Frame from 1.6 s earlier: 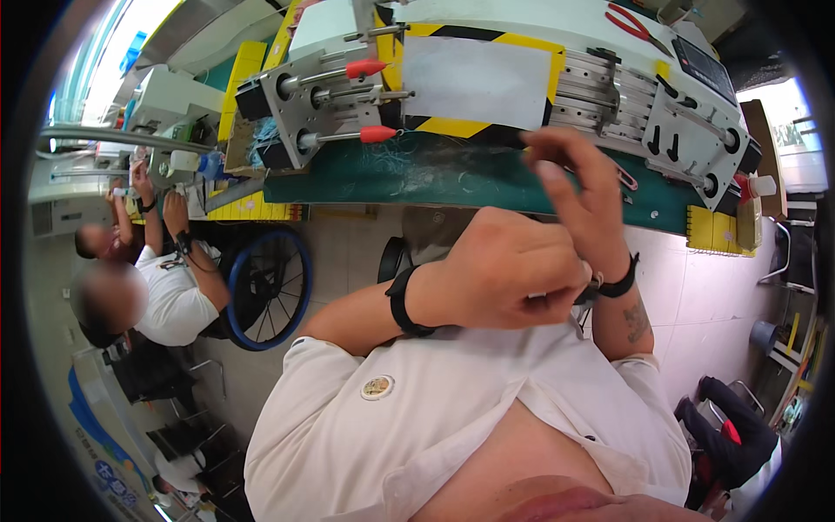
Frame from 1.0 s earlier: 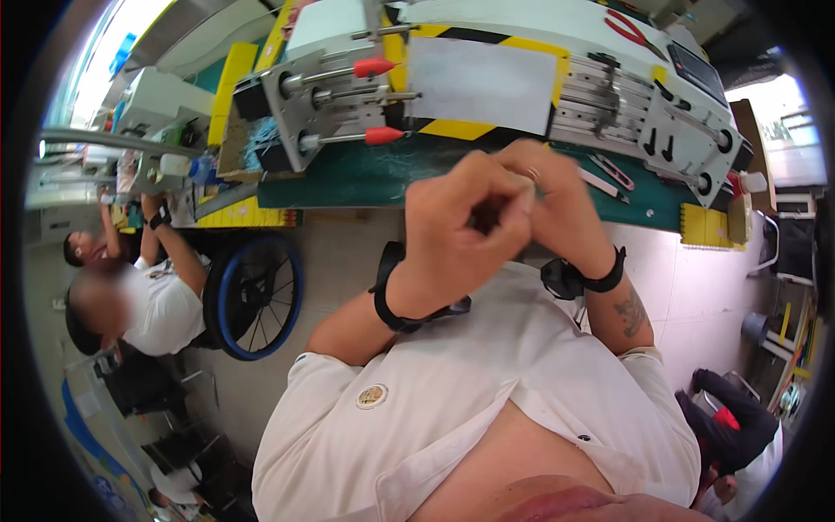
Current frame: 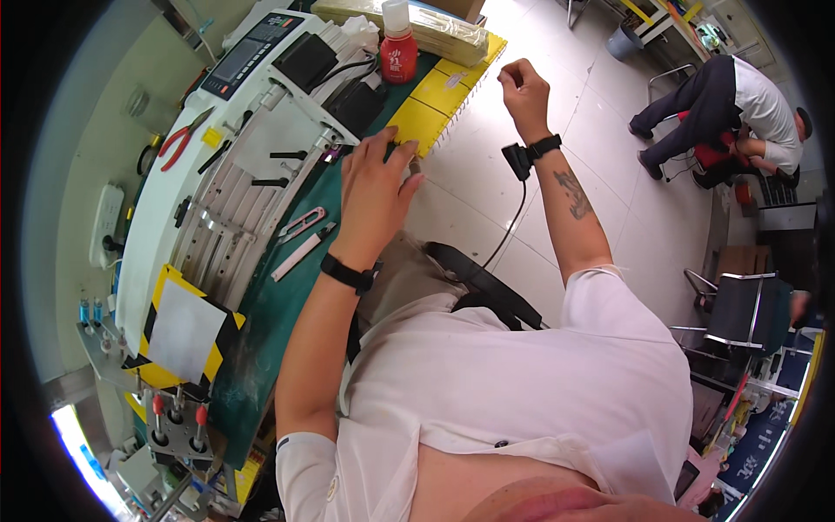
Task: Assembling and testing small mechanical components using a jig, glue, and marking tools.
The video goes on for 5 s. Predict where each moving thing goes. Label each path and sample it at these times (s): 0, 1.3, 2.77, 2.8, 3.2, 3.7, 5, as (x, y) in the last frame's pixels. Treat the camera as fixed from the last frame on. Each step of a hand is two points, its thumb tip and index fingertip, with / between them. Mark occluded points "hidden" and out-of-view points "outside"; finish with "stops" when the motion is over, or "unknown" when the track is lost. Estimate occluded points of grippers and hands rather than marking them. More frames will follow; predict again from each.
left hand: (411, 175)/(415, 143) (200, 205)/(192, 197) (251, 344)/(237, 355) (255, 359)/(240, 372) (276, 438)/(256, 456) (243, 323)/(231, 330) (390, 194)/(412, 147)
right hand: (502, 73)/(503, 73) (332, 238)/(315, 232) (209, 290)/(196, 279) (198, 315)/(182, 302) (223, 405)/(223, 397) (229, 328)/(219, 320) (498, 64)/(499, 64)

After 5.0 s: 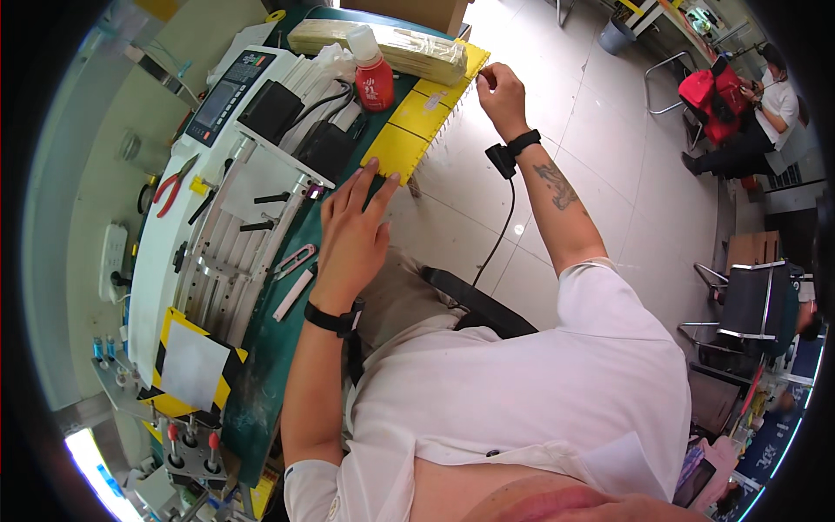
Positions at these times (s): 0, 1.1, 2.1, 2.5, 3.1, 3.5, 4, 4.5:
thin clear fishing line: (479, 76) (383, 275) (305, 241) (314, 253) (312, 308) (337, 279) (349, 274) (353, 275)
left hand: (380, 224)/(396, 177) (369, 287)/(370, 270) (304, 282)/(305, 268) (284, 260)/(269, 230) (283, 367)/(296, 362) (285, 354)/(299, 355) (286, 354)/(302, 352) (276, 352)/(289, 351)
right hand: (483, 77)/(484, 77) (400, 269)/(394, 267) (306, 202)/(309, 194) (328, 237)/(328, 231) (347, 238)/(349, 234) (390, 203)/(394, 196) (421, 176)/(420, 173) (427, 186)/(431, 182)

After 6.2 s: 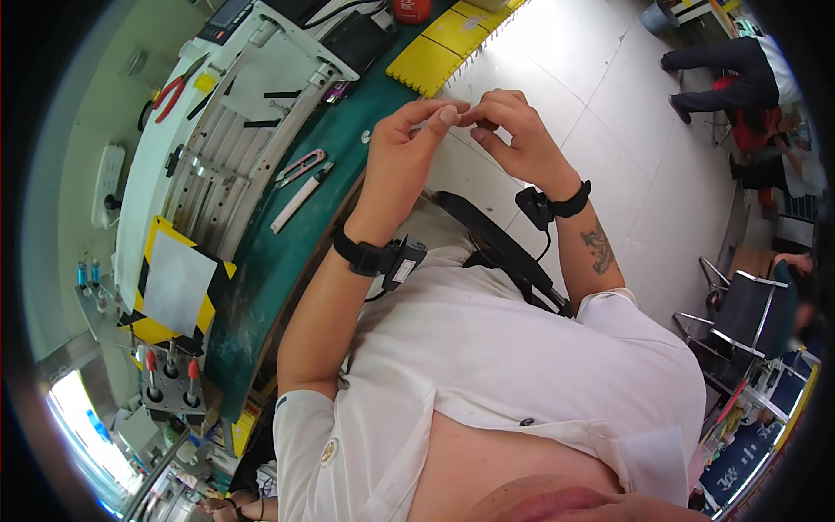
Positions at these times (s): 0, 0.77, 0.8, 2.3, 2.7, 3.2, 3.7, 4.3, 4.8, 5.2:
thin clear fishing line: (462, 117) (453, 129) (452, 131) (290, 293) (266, 315) (298, 294) (344, 194) (336, 264) (304, 266) (302, 230)
left hand: (450, 116)/(458, 109) (385, 144)/(400, 143) (384, 145)/(398, 144) (206, 354)/(242, 352) (124, 336)/(153, 341) (175, 285)/(184, 275) (289, 166)/(294, 166) (289, 297)/(300, 299) (270, 353)/(302, 352) (275, 340)/(303, 337)
right hand: (477, 132)/(466, 125) (520, 122)/(509, 110) (519, 123)/(510, 113) (375, 188)/(360, 212) (387, 194)/(373, 215) (399, 184)/(381, 205) (403, 186)/(383, 209) (387, 202)/(374, 222) (370, 140)/(347, 147) (329, 95)/(338, 87)

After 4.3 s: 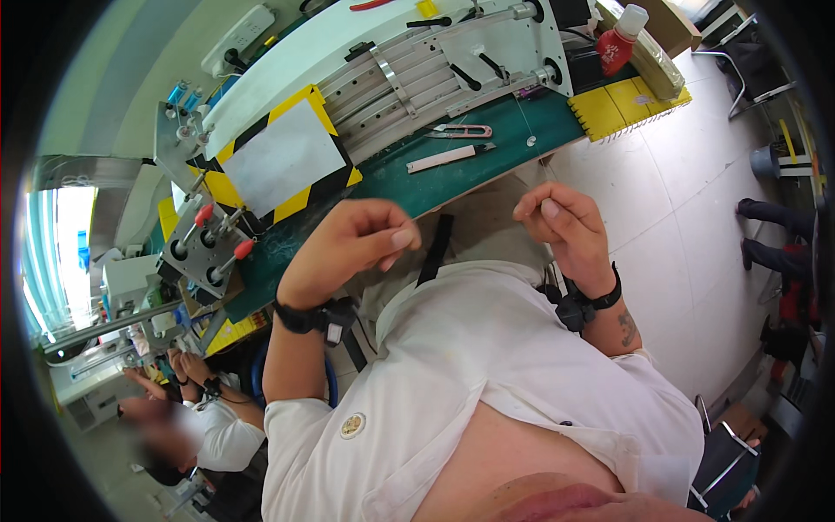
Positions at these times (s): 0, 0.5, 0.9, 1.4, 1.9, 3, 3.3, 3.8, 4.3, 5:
thin clear fishing line: (470, 227) (442, 214) (453, 182) (449, 178) (308, 224) (296, 227) (279, 214) (272, 241) (257, 233) (275, 237)
left hand: (408, 232)/(411, 241) (349, 274)/(377, 290) (360, 265)/(384, 277) (358, 259)/(379, 269) (309, 271)/(328, 277) (283, 254)/(295, 239) (256, 239)/(265, 219) (279, 269)/(270, 251) (251, 236)/(249, 235) (269, 248)/(277, 250)
right hand: (544, 201)/(518, 212) (559, 147)/(527, 140) (531, 90)/(539, 88) (535, 83)/(540, 87) (539, 128)/(519, 127) (325, 199)/(309, 193) (326, 215)/(289, 204) (319, 235)/(272, 232) (326, 221)/(272, 217) (330, 222)/(280, 216)

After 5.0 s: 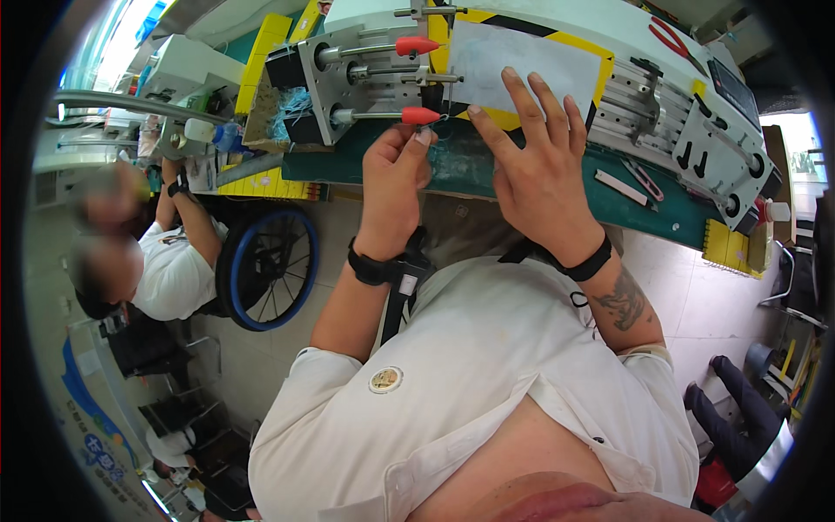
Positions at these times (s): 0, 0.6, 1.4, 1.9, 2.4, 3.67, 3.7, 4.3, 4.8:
thin clear fishing line: hidden hidden (734, 267) (695, 343) (672, 288) (646, 267) (645, 264) (715, 303) (736, 287)
left hand: (421, 133)/(424, 141) (625, 231)/(643, 222) (662, 240)/(699, 238) (660, 259)/(694, 253) (625, 256)/(663, 264) (645, 259)/(643, 253) (643, 257)/(643, 250) (555, 183)/(548, 169) (325, 113)/(321, 99)
right hand: (512, 160)/(476, 116) (723, 284)/(725, 274) (732, 267)/(731, 268) (703, 358)/(701, 358) (689, 304)/(693, 302) (642, 277)/(652, 276) (642, 275)/(651, 275) (760, 399)/(761, 386) (792, 381)/(788, 381)

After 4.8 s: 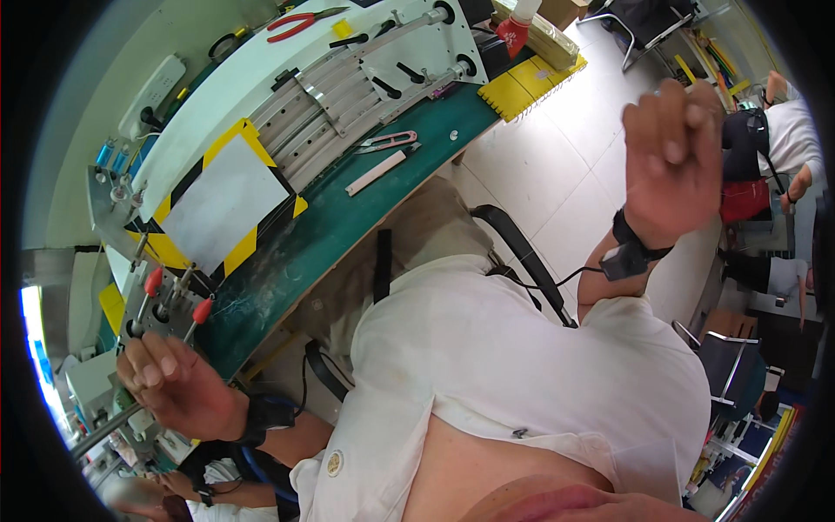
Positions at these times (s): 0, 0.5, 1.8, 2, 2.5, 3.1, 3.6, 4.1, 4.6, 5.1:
thin clear fishing line: (404, 215) (390, 84) (388, 55) (384, 58) (274, 194) (200, 245) (249, 223) (387, 202) (412, 169) (399, 253)
left hand: (153, 391)/(147, 381) (357, 163)/(362, 142) (349, 68)/(360, 56) (343, 74)/(355, 64) (209, 338)/(200, 280) (214, 299)/(203, 233) (205, 316)/(195, 246) (351, 340)/(361, 323) (399, 313)/(410, 296) (412, 315)/(431, 302)
right hand: (692, 112)/(687, 117) (415, 14)/(416, 9) (415, 53)/(418, 55) (416, 59)/(420, 59) (381, 110)/(390, 126) (221, 242)/(208, 237) (284, 167)/(254, 165) (437, 54)/(412, 60) (407, 11)/(420, 16) (418, 179)/(428, 194)

